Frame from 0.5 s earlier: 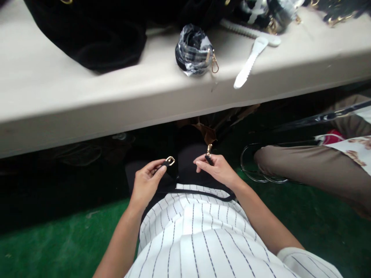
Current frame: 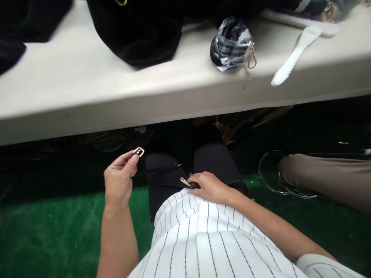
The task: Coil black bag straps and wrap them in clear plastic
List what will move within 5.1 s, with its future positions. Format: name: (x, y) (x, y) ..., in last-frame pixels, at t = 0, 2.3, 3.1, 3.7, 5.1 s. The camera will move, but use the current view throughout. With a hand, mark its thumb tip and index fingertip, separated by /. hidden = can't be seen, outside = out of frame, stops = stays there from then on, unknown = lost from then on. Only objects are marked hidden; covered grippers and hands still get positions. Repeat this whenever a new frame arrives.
short black strap with gold buckle: (134, 157) hidden (156, 160) (170, 162) (186, 156)
long black strap with gold clasp: (194, 185) (185, 174) (197, 163) (192, 163) (200, 166)
right hand: (190, 192)/(188, 188) (241, 154)/(240, 158) (238, 167)/(240, 164) (211, 157)/(205, 155) (201, 167)/(194, 168)

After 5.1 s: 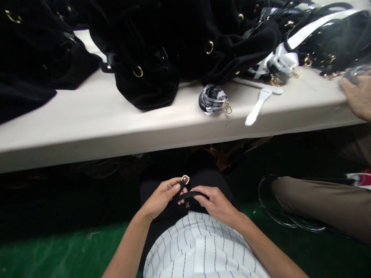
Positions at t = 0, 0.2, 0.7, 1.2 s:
short black strap with gold buckle: (181, 184) (172, 176) (120, 166) (119, 169)
long black strap with gold clasp: (194, 194) (197, 185) (243, 162) (236, 170)
left hand: (183, 184)/(188, 181) (174, 174)/(178, 167) (104, 153)/(106, 136) (83, 153)/(93, 136)
right hand: (195, 196)/(188, 196) (213, 182)/(209, 185) (244, 171)/(239, 172) (241, 178)/(240, 175)

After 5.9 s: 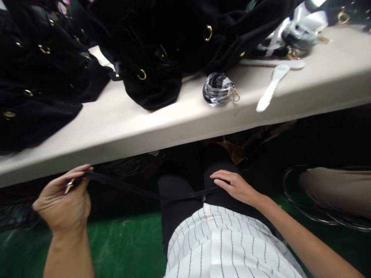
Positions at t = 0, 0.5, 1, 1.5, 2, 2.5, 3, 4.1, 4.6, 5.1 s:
short black strap with gold buckle: (75, 184) (127, 169) (194, 189) (213, 204) (193, 184) (203, 192) (208, 177) (198, 185) (200, 194) (189, 185)
long black strap with gold clasp: (159, 196) (198, 201) (205, 212) (214, 218) (215, 216) (214, 210) (230, 206) (225, 206) (217, 210) (209, 211)
left hand: (100, 170)/(86, 175) (138, 166)/(132, 162) (192, 182)/(201, 180) (211, 196)/(223, 190) (197, 185)/(202, 178) (205, 195)/(210, 205) (176, 183)/(182, 189) (168, 191)/(171, 184) (211, 201)/(209, 184) (192, 184)/(192, 179)
right hand: (219, 182)/(214, 179) (253, 198)/(250, 196) (199, 181)/(191, 166) (215, 191)/(207, 193) (221, 183)/(215, 184) (204, 183)/(204, 191) (245, 168)/(247, 171) (234, 171)/(236, 177) (211, 182)/(214, 192) (213, 180)/(203, 180)

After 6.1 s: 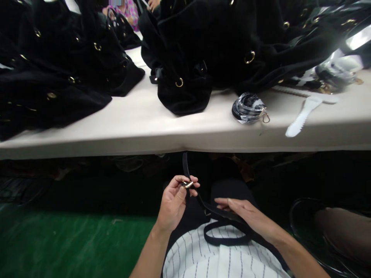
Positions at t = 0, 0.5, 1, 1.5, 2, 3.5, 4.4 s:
short black strap with gold buckle: (187, 190) (219, 210) (189, 178) (193, 182) (203, 187) (193, 190) (177, 185)
long black strap with gold clasp: (223, 217) (239, 235) (229, 234) (225, 231) (229, 231) (221, 214) (219, 207)
left hand: (187, 185)/(189, 181) (218, 208)/(222, 204) (186, 170)/(187, 165) (191, 173)/(190, 167) (203, 185)/(203, 177) (195, 189)/(195, 182) (177, 185)/(178, 177)
right hand: (227, 198)/(214, 199) (225, 164)/(214, 170) (215, 186)/(212, 195) (212, 185)/(208, 195) (213, 179)/(209, 190) (217, 202)/(208, 200) (233, 221)/(218, 196)

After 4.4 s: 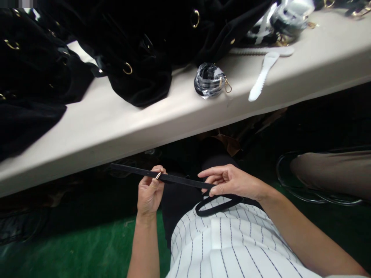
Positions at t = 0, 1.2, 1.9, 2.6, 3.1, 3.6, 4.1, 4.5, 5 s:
short black strap with gold buckle: (158, 178) (187, 180) (190, 180) (195, 181) (204, 183) (205, 183) (204, 188) stops
long black strap with gold clasp: (200, 186) (204, 200) (205, 200) (203, 201) (205, 199) (205, 200) (205, 199) (204, 199) (209, 199)
left hand: (156, 179)/(158, 170) (191, 180)/(193, 172) (189, 176)/(195, 179) (195, 178)/(193, 177) (204, 179)/(203, 182) (205, 182)/(205, 184) (201, 184)/(203, 187) (203, 182)/(199, 189) (196, 188)/(198, 175)
right hand: (212, 195)/(199, 177) (188, 180)/(186, 170) (194, 176)/(186, 169) (198, 173)/(192, 171) (203, 172)/(202, 176) (208, 176)/(208, 180) (203, 181)/(207, 183) (199, 182)/(200, 184) (202, 188)/(198, 173)

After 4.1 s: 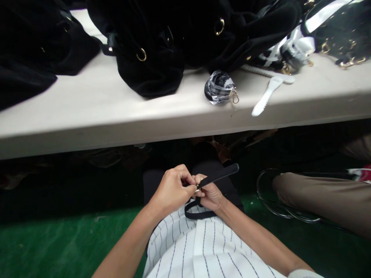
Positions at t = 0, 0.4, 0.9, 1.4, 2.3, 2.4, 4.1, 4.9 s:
short black strap with gold buckle: (197, 190) (193, 191) (195, 189) (196, 194) (209, 178) (211, 179) hidden hidden
long black strap with gold clasp: (195, 202) (195, 201) (201, 202) (200, 204) (213, 211) (217, 213) (278, 219) (212, 199)
left hand: (194, 186)/(196, 190) (196, 184)/(191, 191) (190, 190)/(193, 176) (193, 186)/(195, 185) (205, 171)/(213, 180) (205, 169)/(208, 176) unknown
right hand: (196, 183)/(198, 186) (191, 184)/(191, 186) (195, 190)/(192, 175) (200, 190)/(193, 178) (224, 170)/(217, 160) (223, 173)/(215, 164) (270, 199)/(257, 187) (243, 193)/(241, 194)

